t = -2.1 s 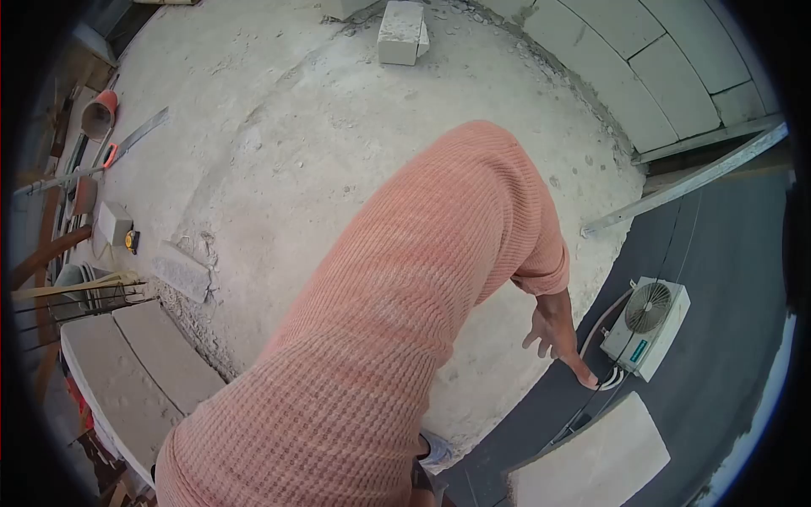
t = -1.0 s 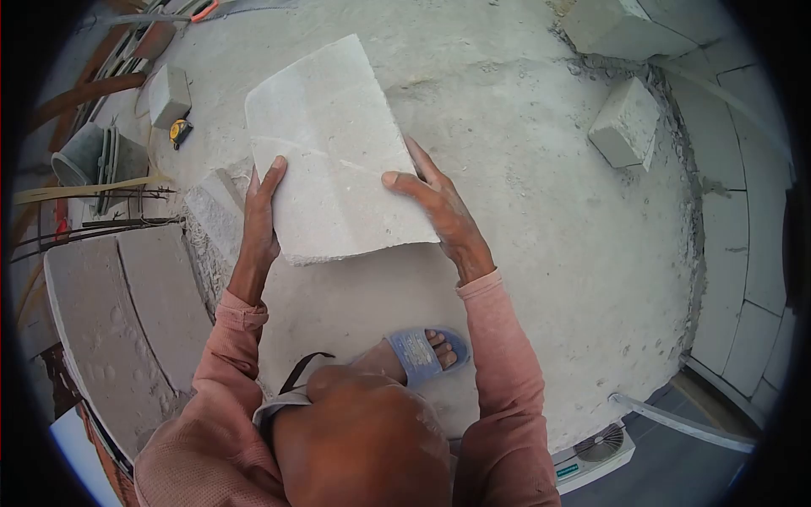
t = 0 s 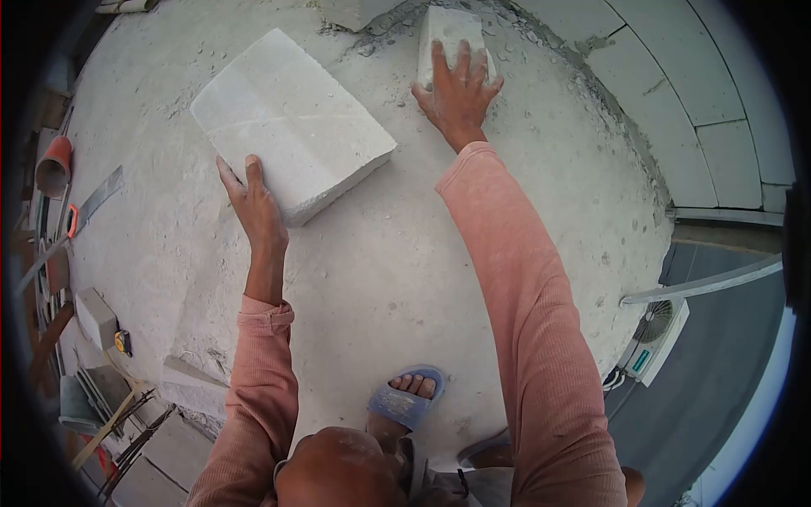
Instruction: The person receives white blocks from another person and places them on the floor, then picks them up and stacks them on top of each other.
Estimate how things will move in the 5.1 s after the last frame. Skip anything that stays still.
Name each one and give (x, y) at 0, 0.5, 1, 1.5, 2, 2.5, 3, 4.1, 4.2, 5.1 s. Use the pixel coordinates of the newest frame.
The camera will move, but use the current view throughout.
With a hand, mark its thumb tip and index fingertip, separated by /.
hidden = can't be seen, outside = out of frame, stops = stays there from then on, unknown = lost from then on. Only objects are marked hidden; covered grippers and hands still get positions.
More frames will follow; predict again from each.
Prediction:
broken white block half: (291, 127) (301, 110) stops
small white block offcut: (452, 46) (497, 33) stops
broken white block half: hidden hidden hidden (526, 433) (527, 455) (552, 473) (624, 489) (467, 227) (498, 203) (436, 270)
left hand: (255, 156)/(226, 156) (262, 131)/(237, 144) (290, 125)/(277, 101) (641, 392)/(649, 363) (618, 391)/(630, 365) (623, 393)/(638, 357) (586, 440)/(569, 419) (356, 214)/(353, 206) (338, 213)/(382, 208) (401, 301)/(381, 289)
right hand: (412, 83)/(439, 44) (508, 174)/(515, 131) (594, 444)/(597, 434) (537, 453)/(528, 455) (517, 460)/(519, 469) (544, 476)/(545, 486) (630, 497)/(644, 492) (534, 320)/(580, 270) (533, 319)/(600, 280) (463, 373)/(498, 348)

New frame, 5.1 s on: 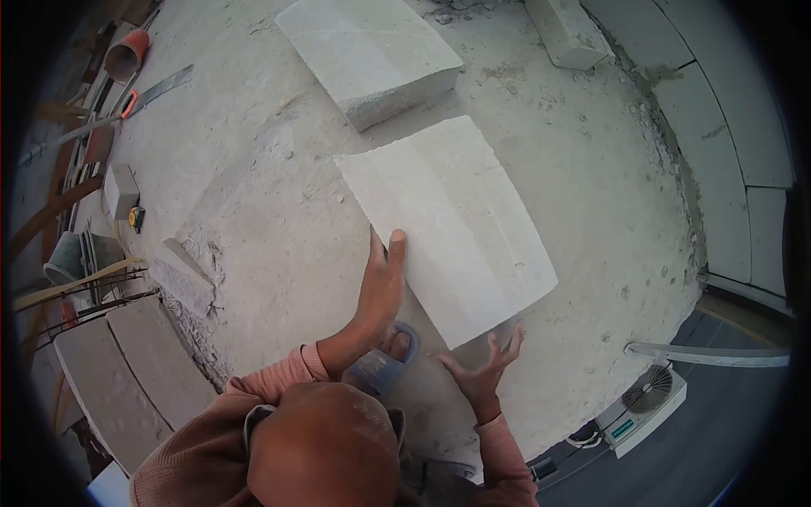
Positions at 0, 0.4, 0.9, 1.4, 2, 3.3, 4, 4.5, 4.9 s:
broken white block half: (450, 228) (459, 166) (471, 152) (475, 157) stops
long white block: hidden hidden hidden hidden (485, 456) (473, 488) outside hidden hidden
left hand: (401, 232)/(389, 226) (413, 162)/(382, 155) (413, 169)/(390, 156) (589, 327)/(558, 280) (566, 473)/(587, 453) (496, 484)/(479, 479) outside unknown
right hand: (442, 349)/(486, 331) (463, 275)/(521, 249) (506, 336)/(544, 302) outside/(527, 506) (459, 471)/(478, 471) outside unknown

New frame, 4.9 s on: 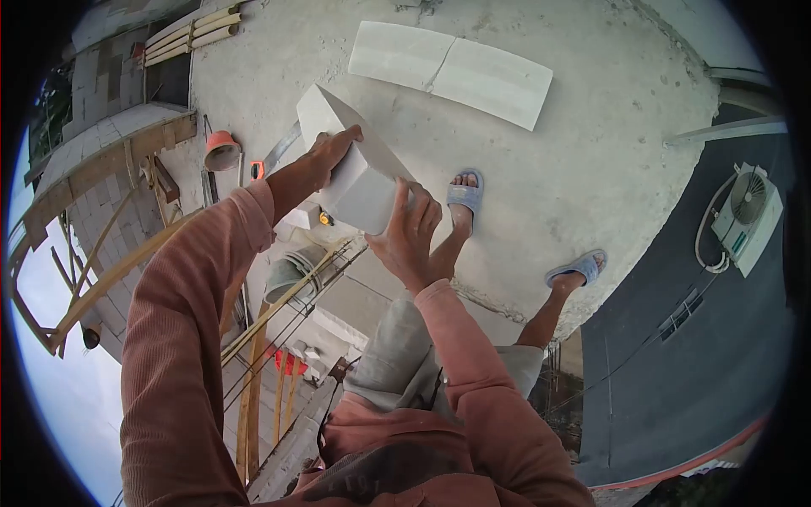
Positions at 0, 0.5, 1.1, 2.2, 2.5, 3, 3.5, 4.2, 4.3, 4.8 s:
long white block: (355, 158) (399, 147) (436, 145) (435, 128) (431, 122) stops
long stained white block: hidden hidden hidden hidden hidden (657, 312) (657, 312) (629, 304) (629, 307) (651, 373)
left hand: (364, 138)/(341, 145) (428, 153)/(390, 137) (320, 87)/(319, 91) (447, 140)/(419, 134) (591, 262)/(578, 257) (665, 292)/(660, 273) (665, 287)/(660, 263) (640, 289)/(628, 280) (642, 293)/(630, 284) (661, 361)/(647, 343)
right hand: (375, 228)/(401, 180) (426, 212)/(473, 179) (481, 171)/(499, 157) (524, 148)/(534, 152) (606, 249)/(599, 244) (621, 323)/(615, 320) (620, 326)/(606, 312) (617, 306)/(618, 296) (617, 310)/(618, 300) (628, 396)/(628, 379)

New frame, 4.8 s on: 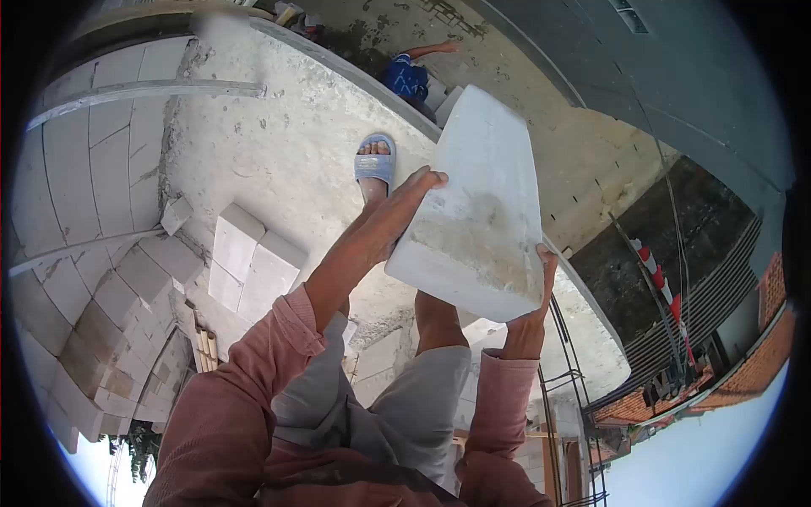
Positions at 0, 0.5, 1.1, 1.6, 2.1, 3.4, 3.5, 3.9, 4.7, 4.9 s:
long stained white block: (475, 203) (300, 421) (273, 393) (292, 348) (316, 306) (326, 297) stops
left hand: (442, 178)/(439, 180) (272, 451)/(293, 422) (266, 426)/(271, 410) (293, 383)/(295, 366) (312, 337)/(314, 318) (282, 295)/(298, 286) (283, 285)/(300, 277) (268, 243)/(279, 238) (391, 261)/(391, 256) (373, 303)/(366, 294)
right hand: (544, 247)/(517, 226) (346, 451)/(348, 428) (236, 396)/(250, 390) (250, 364)/(259, 347) (288, 316)/(293, 281) (374, 206)/(389, 194) (400, 199)/(414, 189) (441, 224)/(453, 219) (448, 215)/(443, 212) (429, 240)/(418, 232)

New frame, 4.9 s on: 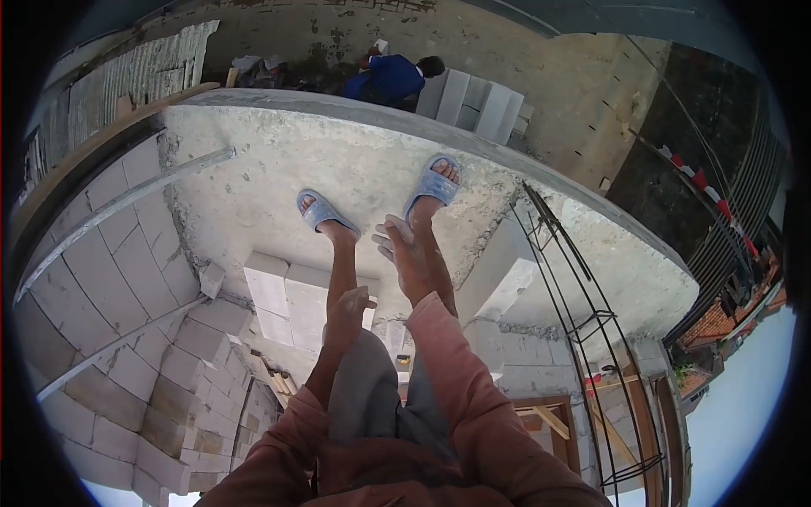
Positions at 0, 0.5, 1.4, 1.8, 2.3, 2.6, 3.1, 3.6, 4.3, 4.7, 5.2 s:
left hand: (367, 300)/(365, 293) (353, 353)/(301, 329) (319, 309)/(306, 306) (321, 309)/(308, 305) (318, 302)/(306, 300) stops
right hand: (391, 225)/(386, 220) (372, 261)/(378, 249) (381, 303)/(391, 289) (382, 302)/(390, 290) (385, 301)/(394, 287) stops

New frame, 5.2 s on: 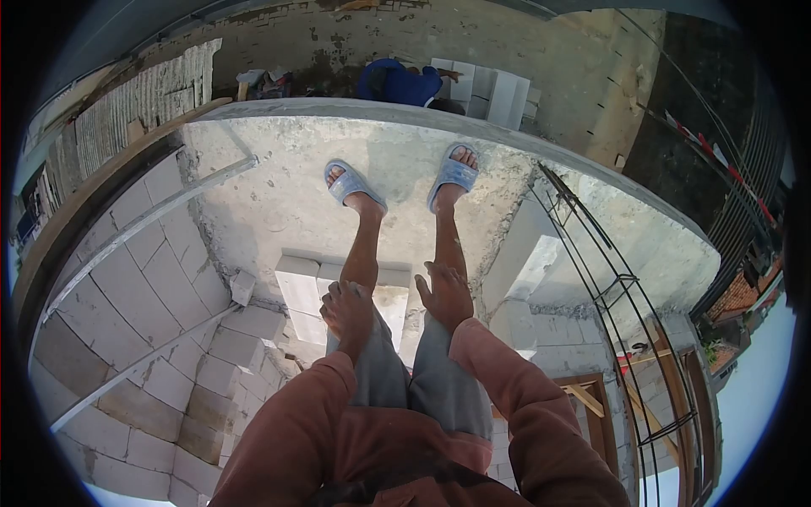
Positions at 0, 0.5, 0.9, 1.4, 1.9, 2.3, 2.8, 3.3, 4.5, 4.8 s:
short white block: hidden hidden (432, 88) (432, 88) (432, 88) (432, 88) (432, 88) (432, 82) (285, 383) (318, 397)
left hand: (359, 288)/(345, 286) (360, 289)/(346, 287) (361, 290)/(347, 286) (359, 286)/(345, 280) (350, 274)/(332, 262) (386, 222)/(372, 207) (339, 188)/(324, 187) (320, 185)/(301, 180) (320, 336)/(350, 304) (358, 361)/(370, 336)
right hand: (421, 280)/(430, 265) (421, 282)/(430, 267) (422, 282)/(431, 267) (435, 255)/(448, 238) (464, 134)/(480, 129) (461, 115)/(473, 87) (469, 105)/(472, 72) (469, 85)/(468, 49) (345, 358)/(357, 312) (343, 370)/(337, 334)

